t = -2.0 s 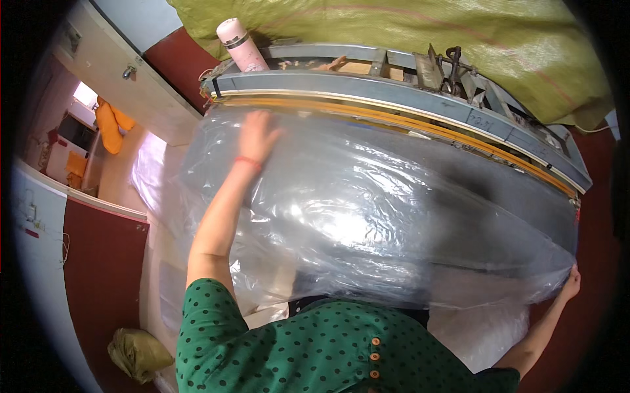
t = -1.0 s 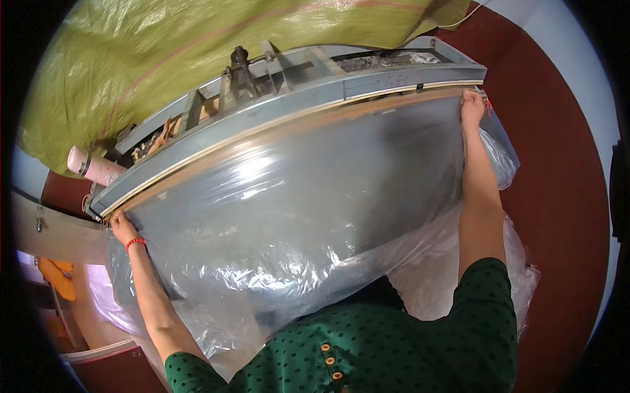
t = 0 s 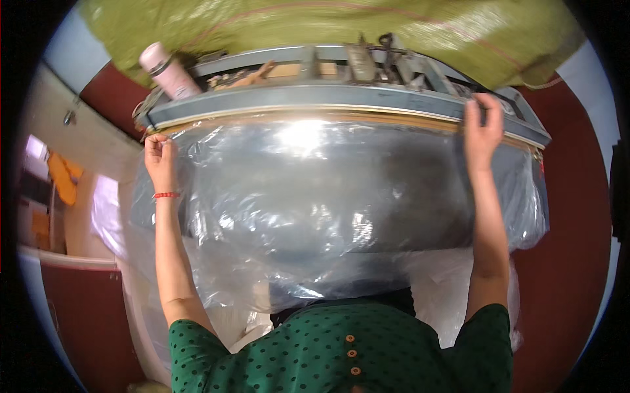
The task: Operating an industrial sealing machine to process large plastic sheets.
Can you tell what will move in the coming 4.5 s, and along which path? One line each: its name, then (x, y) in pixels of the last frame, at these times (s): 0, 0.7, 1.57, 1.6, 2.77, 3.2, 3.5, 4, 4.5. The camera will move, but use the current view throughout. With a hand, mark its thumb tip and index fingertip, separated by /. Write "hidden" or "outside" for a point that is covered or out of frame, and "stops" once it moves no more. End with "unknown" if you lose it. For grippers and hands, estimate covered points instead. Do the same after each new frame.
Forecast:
large clear plastic sheet: (325, 206) (344, 232) (360, 230) (360, 230) (380, 217) (415, 238) (406, 258) (373, 258) (337, 242)
left hand: (170, 138)/(167, 138) (276, 251)/(269, 211) (309, 146)/(304, 139) (306, 143)/(302, 137) (226, 128)/(223, 132) (385, 177)/(378, 179) (393, 192)/(387, 188) (377, 215)/(381, 202) (208, 279)/(216, 267)
right hand: (474, 108)/(482, 102) (529, 203)/(530, 207) (547, 215)/(544, 217) (548, 213)/(545, 213) (520, 152)/(521, 153) (558, 204)/(564, 202) (427, 195)/(428, 170) (395, 169)/(388, 172) (526, 181)/(522, 182)

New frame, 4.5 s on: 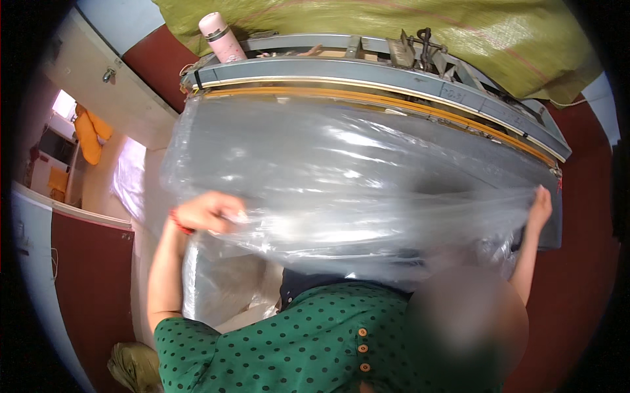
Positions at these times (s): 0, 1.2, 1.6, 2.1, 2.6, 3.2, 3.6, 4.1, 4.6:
large clear plastic sheet: (359, 211) (344, 216) (347, 219) (357, 216) (397, 207) (411, 186) (410, 186) (355, 191) (329, 201)
left hand: (229, 229)/(240, 218) (264, 182)/(263, 158) (269, 152)/(268, 156) (295, 134)/(291, 129) (262, 104)/(264, 106) (235, 91)/(233, 97) (225, 92)/(228, 93) (202, 129)/(202, 127) (174, 134)/(171, 125)
right hand: (542, 188)/(538, 189) (563, 233)/(562, 238) (564, 235)/(562, 239) (572, 252)/(567, 250) (575, 216)/(572, 212) (546, 157)/(546, 162) (552, 163)/(551, 163) (397, 105)/(406, 93) (461, 148)/(462, 151)

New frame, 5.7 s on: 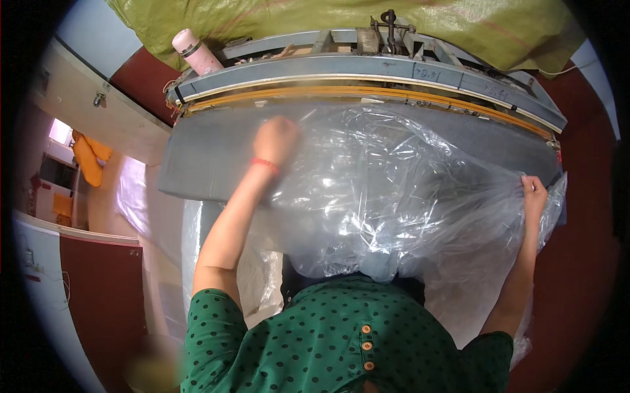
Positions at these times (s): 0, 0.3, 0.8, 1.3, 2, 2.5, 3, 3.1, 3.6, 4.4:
large clear plastic sheet: (384, 201) (378, 205) (370, 202) (376, 204) (377, 173) (370, 179) (383, 198) (378, 205) (351, 209) (361, 219)
left hand: (296, 122)/(287, 126) (264, 120)/(259, 120) (268, 136)/(262, 131) (268, 119)/(265, 121) (239, 94)/(238, 101) (218, 114)/(217, 110) (299, 131)/(294, 117) (304, 136)/(300, 116) (290, 158)/(286, 125) (240, 248)/(247, 243)
right hand: (526, 177)/(526, 183) (526, 178)/(526, 182) (525, 178)/(526, 183) (533, 172)/(531, 172) (502, 114)/(506, 121) (506, 120)/(504, 125) (508, 243)/(510, 249) (509, 242)/(514, 247) (359, 123)/(363, 117) (523, 86)/(520, 85)

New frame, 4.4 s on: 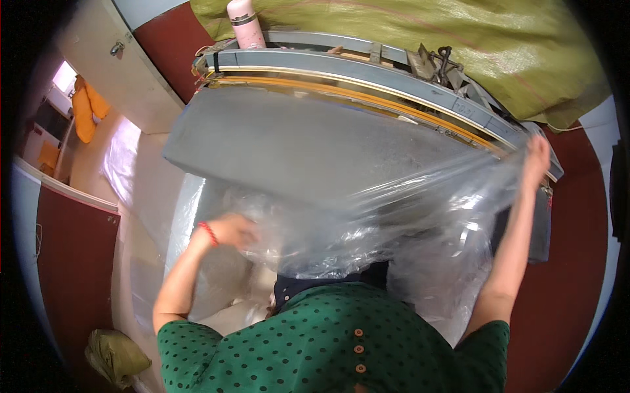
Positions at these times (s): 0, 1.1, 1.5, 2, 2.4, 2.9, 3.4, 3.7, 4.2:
large clear plastic sheet: (384, 226) (331, 178) (308, 194) (234, 218) (208, 231) (219, 237) (223, 237) (231, 235) (237, 222)
left hand: (244, 238)/(252, 233) (188, 98)/(183, 93) (191, 194)/(191, 191) (132, 224)/(132, 222) (151, 245)/(151, 246) (187, 225)/(187, 222) (144, 205)/(144, 200) (209, 210)/(205, 203) (137, 199)/(136, 198)
right hand: (534, 136)/(531, 135) (554, 218)/(556, 224) (548, 191)/(551, 192) (407, 106)/(406, 102) (179, 216)/(178, 194) (195, 203)/(203, 206) (221, 195)/(227, 192) (221, 206)/(229, 199) (264, 149)/(269, 145)

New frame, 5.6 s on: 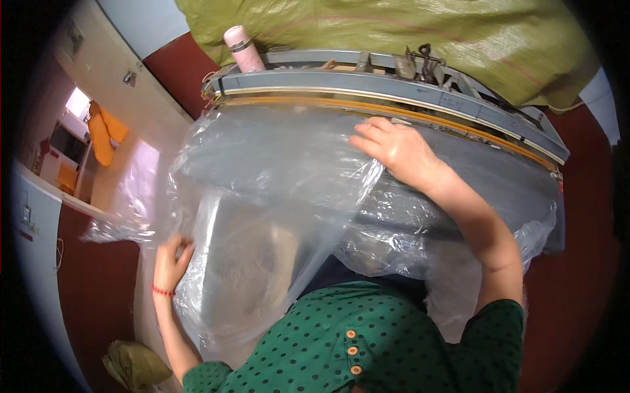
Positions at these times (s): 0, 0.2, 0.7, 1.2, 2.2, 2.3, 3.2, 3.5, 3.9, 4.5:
large clear plastic sheet: (310, 206) (365, 208) (422, 207) (450, 215) (391, 204) (380, 201) (364, 200) (372, 207) (399, 199) (402, 190)
left hand: (194, 257)/(192, 249) (357, 163)/(355, 106) (408, 134)/(406, 134) (351, 162)/(345, 163) (217, 149)/(212, 150) (197, 127)/(194, 126) (249, 121)/(244, 112) (305, 130)/(303, 122) (278, 107)/(277, 108) (248, 99)/(248, 109)
right hand: (383, 151)/(361, 140) (405, 171)/(390, 158) (490, 163)/(475, 160) (530, 196)/(531, 202) (554, 207)/(555, 210) (554, 206)/(555, 210) (557, 210)/(558, 215) (573, 214)/(571, 215) (571, 197)/(569, 196) (540, 162)/(540, 165)

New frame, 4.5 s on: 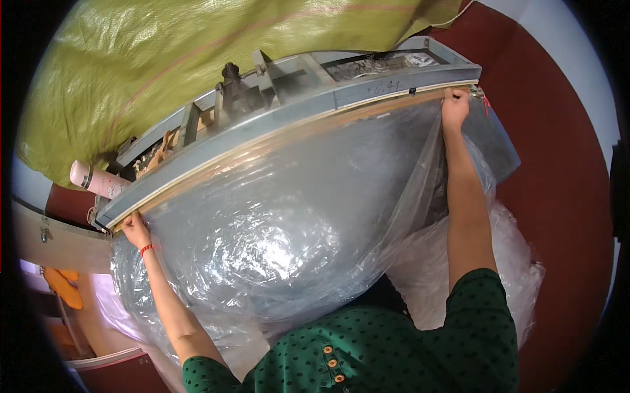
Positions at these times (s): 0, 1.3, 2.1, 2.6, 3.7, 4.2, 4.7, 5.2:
large clear plastic sheet: (300, 226) (277, 272) (280, 270) (281, 270) (282, 260) (297, 224) (300, 228) (321, 230)
left hand: (130, 212)/(136, 221) (198, 283)/(173, 265) (158, 248)/(156, 246) (148, 249)/(138, 239) (153, 227)/(151, 228) (127, 214)/(132, 219) (122, 222)/(127, 221) (167, 308)/(162, 302)
right hand: (449, 90)/(451, 93) (465, 140)/(467, 142) (474, 141)/(477, 145) (472, 141)/(476, 146) (477, 136)/(478, 139) (431, 90)/(434, 94) (441, 90)/(444, 91) (513, 162)/(525, 168)

